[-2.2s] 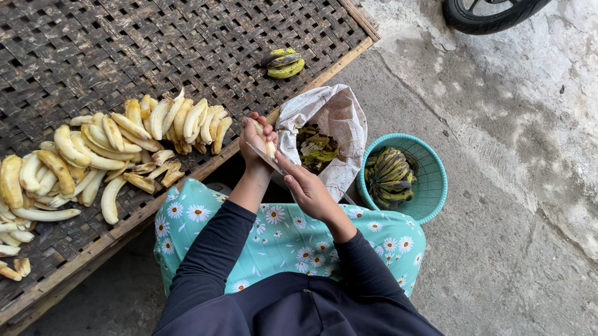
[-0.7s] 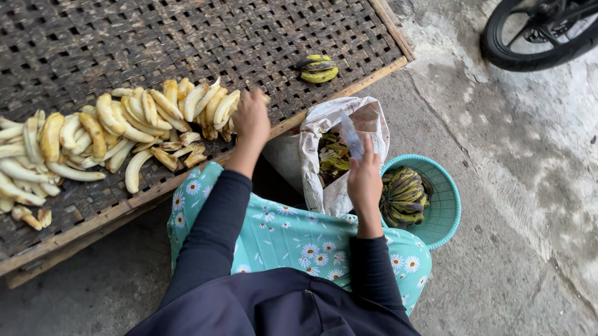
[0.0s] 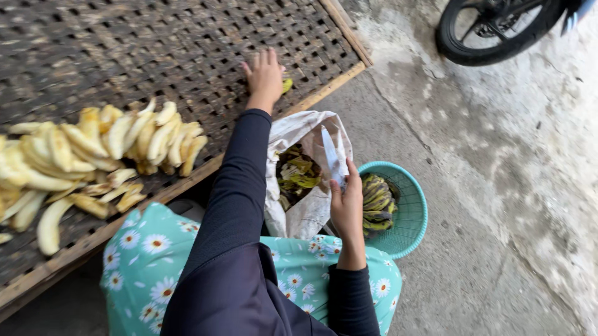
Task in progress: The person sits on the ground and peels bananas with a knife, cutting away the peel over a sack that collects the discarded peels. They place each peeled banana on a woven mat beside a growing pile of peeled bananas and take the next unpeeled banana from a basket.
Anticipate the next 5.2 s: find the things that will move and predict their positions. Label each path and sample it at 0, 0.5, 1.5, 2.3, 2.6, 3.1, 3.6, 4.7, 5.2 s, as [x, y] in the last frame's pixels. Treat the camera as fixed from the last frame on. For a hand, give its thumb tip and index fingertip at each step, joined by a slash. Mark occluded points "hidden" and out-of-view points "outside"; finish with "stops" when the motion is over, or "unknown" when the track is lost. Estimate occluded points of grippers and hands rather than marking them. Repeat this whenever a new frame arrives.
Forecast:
kitchen knife: [334, 161] [327, 163] [384, 184] [330, 190] [320, 171] [301, 170] [327, 170] [338, 168] [331, 189]
small green banana: [266, 82] [268, 78] [392, 190] [322, 134] [286, 156] [284, 153] [289, 158] [305, 165] [306, 168]
left hand: [286, 64]/[271, 42] [264, 69]/[258, 70] [379, 193]/[387, 177] [311, 132]/[302, 113] [288, 150]/[284, 143] [291, 158]/[288, 143] [291, 158]/[297, 157] [303, 170]/[308, 162] [307, 177]/[306, 167]
right hand: [333, 180]/[349, 160] [327, 185]/[343, 163] [375, 208]/[400, 187] [340, 180]/[327, 185] [323, 180]/[318, 179] [305, 189]/[311, 166] [326, 182]/[330, 162] [338, 188]/[340, 165] [314, 190]/[317, 180]

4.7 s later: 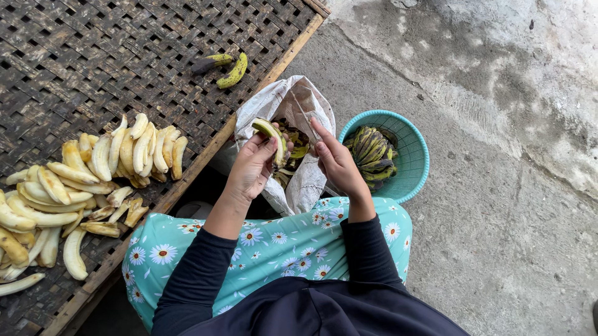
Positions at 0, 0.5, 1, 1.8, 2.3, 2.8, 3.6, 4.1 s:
kitchen knife: [309, 127] [308, 152] [301, 132] [320, 137] [323, 137] [316, 149] [307, 142] [341, 138]
small green banana: [272, 134] [275, 137] [277, 136] [289, 146] [297, 149] [295, 155] [289, 162] [262, 156]
left hand: [272, 141]/[277, 130] [281, 146]/[278, 137] [284, 148]/[284, 139] [282, 146]/[292, 142] [292, 151]/[293, 146] [288, 151]/[291, 149] [291, 155]/[297, 142] [247, 131]/[262, 133]
right hand: [315, 148]/[311, 123] [290, 158]/[290, 146] [293, 155]/[294, 142] [306, 146]/[300, 146] [307, 147]/[305, 145] [306, 148]/[304, 147] [303, 149]/[302, 150] [330, 133]/[329, 126]

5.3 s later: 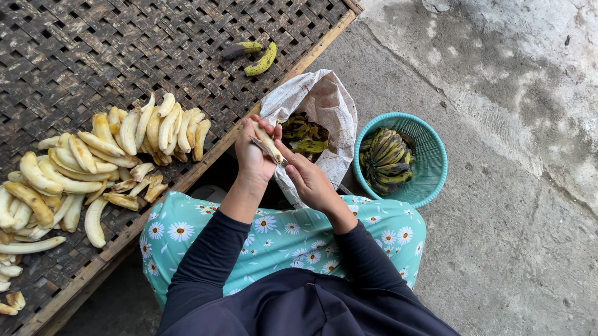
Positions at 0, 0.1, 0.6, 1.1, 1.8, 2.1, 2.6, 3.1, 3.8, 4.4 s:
kitchen knife: [269, 153] [269, 152] [282, 146] [306, 133] [339, 116] [355, 105] [353, 105] [304, 145] [314, 154] [304, 137]
small green banana: [267, 143] [269, 144] [280, 145] [290, 140] [153, 110] hidden hidden hidden hidden hidden
half-blackened banana: [241, 49] [241, 49] [241, 49] [241, 49] [241, 49] [251, 44] [253, 33] [306, 137] [285, 139] [310, 141]
left hand: [243, 118]/[256, 120] [246, 118]/[259, 120] [269, 122]/[277, 125] [287, 120]/[296, 113] [186, 90]/[163, 68] [260, 48]/[258, 29] [262, 29]/[248, 21] [297, 131]/[305, 131] [285, 137]/[292, 138] [301, 145]/[307, 131]
right hand: [286, 168]/[278, 142] [287, 166]/[279, 140] [290, 161]/[286, 134] [303, 153]/[303, 124] [341, 134]/[357, 106] [353, 126]/[370, 104] [352, 127]/[370, 103] [310, 163]/[323, 130] [321, 142]/[305, 147] [307, 156]/[320, 133]

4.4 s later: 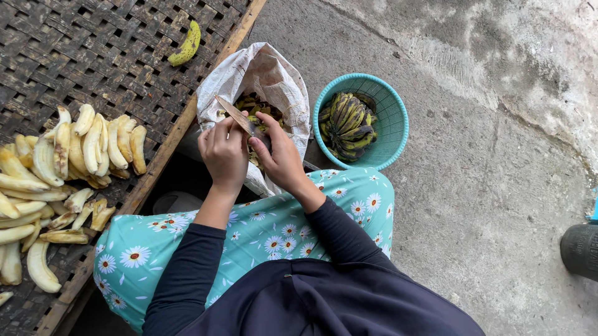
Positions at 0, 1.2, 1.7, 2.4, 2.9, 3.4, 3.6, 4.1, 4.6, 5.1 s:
kitchen knife: [243, 121] [240, 136] [282, 116] [263, 122] [288, 110] [286, 120] [259, 102] [243, 130] [251, 127] [258, 131]
half-blackened banana: [249, 124] [238, 121] [252, 130] [252, 127] [259, 127] [232, 123] [232, 116] [232, 117] [240, 118] [203, 117]
left hand: [244, 130]/[245, 114] [229, 121]/[238, 109] [246, 126]/[254, 114] [254, 132]/[253, 121] [246, 125]/[255, 119] [230, 119]/[231, 108] [229, 116]/[229, 104] [232, 117]/[231, 104] [239, 119]/[239, 104] [203, 109]/[211, 98]
right hand: [251, 140]/[260, 113] [255, 150]/[245, 122] [283, 121]/[279, 103] [266, 135]/[265, 127] [276, 121]/[271, 127] [273, 120]/[274, 111] [268, 127]/[263, 105] [252, 139]/[243, 113] [255, 138]/[253, 108] [262, 131]/[266, 95]

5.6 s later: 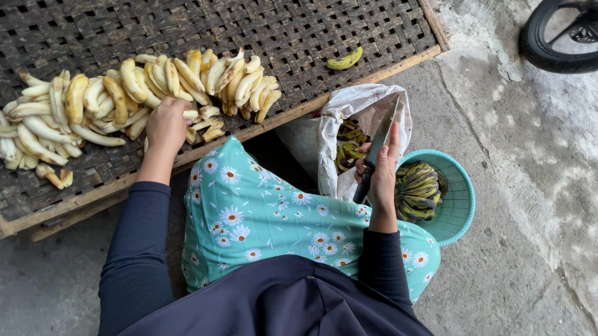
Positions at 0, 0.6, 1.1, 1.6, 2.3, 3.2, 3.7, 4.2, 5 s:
kitchen knife: [377, 145] [396, 147] [407, 148] [383, 149] [383, 153] [367, 147] [386, 155] [406, 159] [391, 158]
speckled yellow-green banana: [347, 61] [361, 53] [378, 56] [360, 135] [367, 142] [359, 134] [359, 142] stops
left hand: [186, 115]/[187, 103] [362, 67]/[362, 52] [381, 64]/[379, 45] [367, 152]/[377, 142] [365, 153]/[375, 137] [353, 140]/[358, 132] [350, 136]/[362, 140] [358, 161]/[365, 151] [357, 165]/[361, 134]
right hand: [387, 147]/[398, 125] [406, 148]/[416, 128] [413, 150]/[425, 133] [381, 167]/[395, 144] [393, 153]/[375, 157] [365, 160]/[369, 154] [374, 157]/[368, 157] [398, 158]/[385, 160] [378, 154]/[379, 156]

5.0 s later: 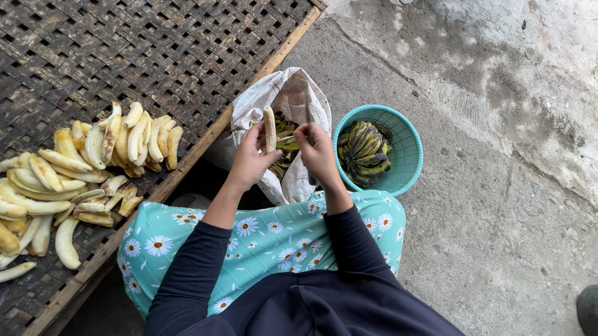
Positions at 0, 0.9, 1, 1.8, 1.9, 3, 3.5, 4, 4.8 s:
kitchen knife: [309, 131] [329, 123] [332, 129] [229, 163] [231, 163] [258, 153] [309, 112] [427, 138] [458, 170]
speckled yellow-green banana: [270, 130] [252, 127] [252, 128] [222, 138] [221, 138] [252, 152] [184, 111] hidden hidden
left hand: [281, 153]/[270, 121] [240, 123]/[238, 112] [239, 122]/[238, 111] [193, 122]/[207, 111] [191, 123]/[205, 112] [231, 129]/[244, 125] [197, 115]/[187, 101] [127, 96]/[116, 78] [353, 155]/[349, 156]
right hand: [296, 133]/[298, 135] [312, 141]/[333, 119] [319, 143]/[338, 119] [248, 174]/[235, 150] [249, 174]/[236, 151] [260, 159]/[252, 134] [314, 129]/[326, 103] [412, 145]/[409, 145] [463, 159]/[465, 154]

